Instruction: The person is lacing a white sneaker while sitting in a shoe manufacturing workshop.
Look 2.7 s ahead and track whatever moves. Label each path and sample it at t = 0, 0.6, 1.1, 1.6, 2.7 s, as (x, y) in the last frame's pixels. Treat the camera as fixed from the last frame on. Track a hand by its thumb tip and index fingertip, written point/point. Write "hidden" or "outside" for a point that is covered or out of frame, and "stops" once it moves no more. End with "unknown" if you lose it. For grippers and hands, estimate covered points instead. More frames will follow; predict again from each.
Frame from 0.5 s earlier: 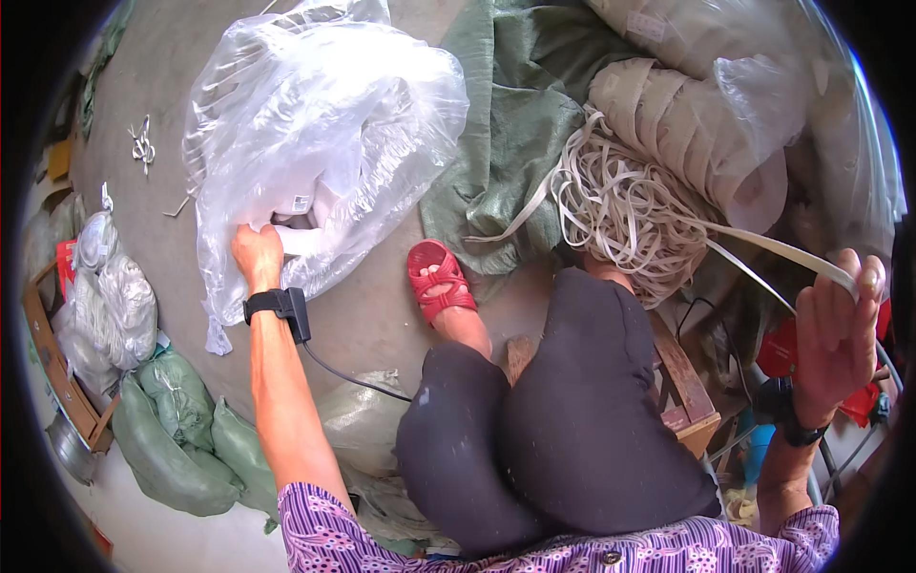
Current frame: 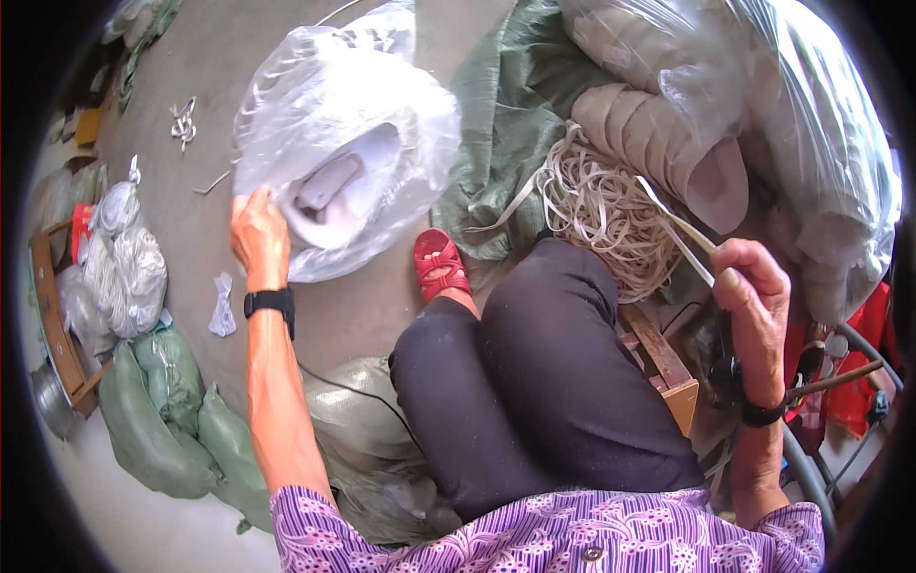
clear plastic bag: (348, 150) (355, 161) (360, 120) stops
flat white shoelace: (694, 238) (628, 247) (636, 218) hidden hidden
white sneaker upper: (348, 179) (360, 190) (327, 169) (321, 317) outside
second white sneaker upper: (334, 193) (353, 204) (325, 212) (391, 417) (453, 440)
left hand: (268, 202)/(266, 188) (317, 213)/(293, 206) (237, 220)/(227, 192) (222, 279)/(173, 244) (247, 511)/(216, 514)
right hand: (723, 274)/(716, 262) (658, 288)/(654, 276) (664, 255)/(660, 242) (439, 338)/(440, 200) (481, 487)/(432, 486)

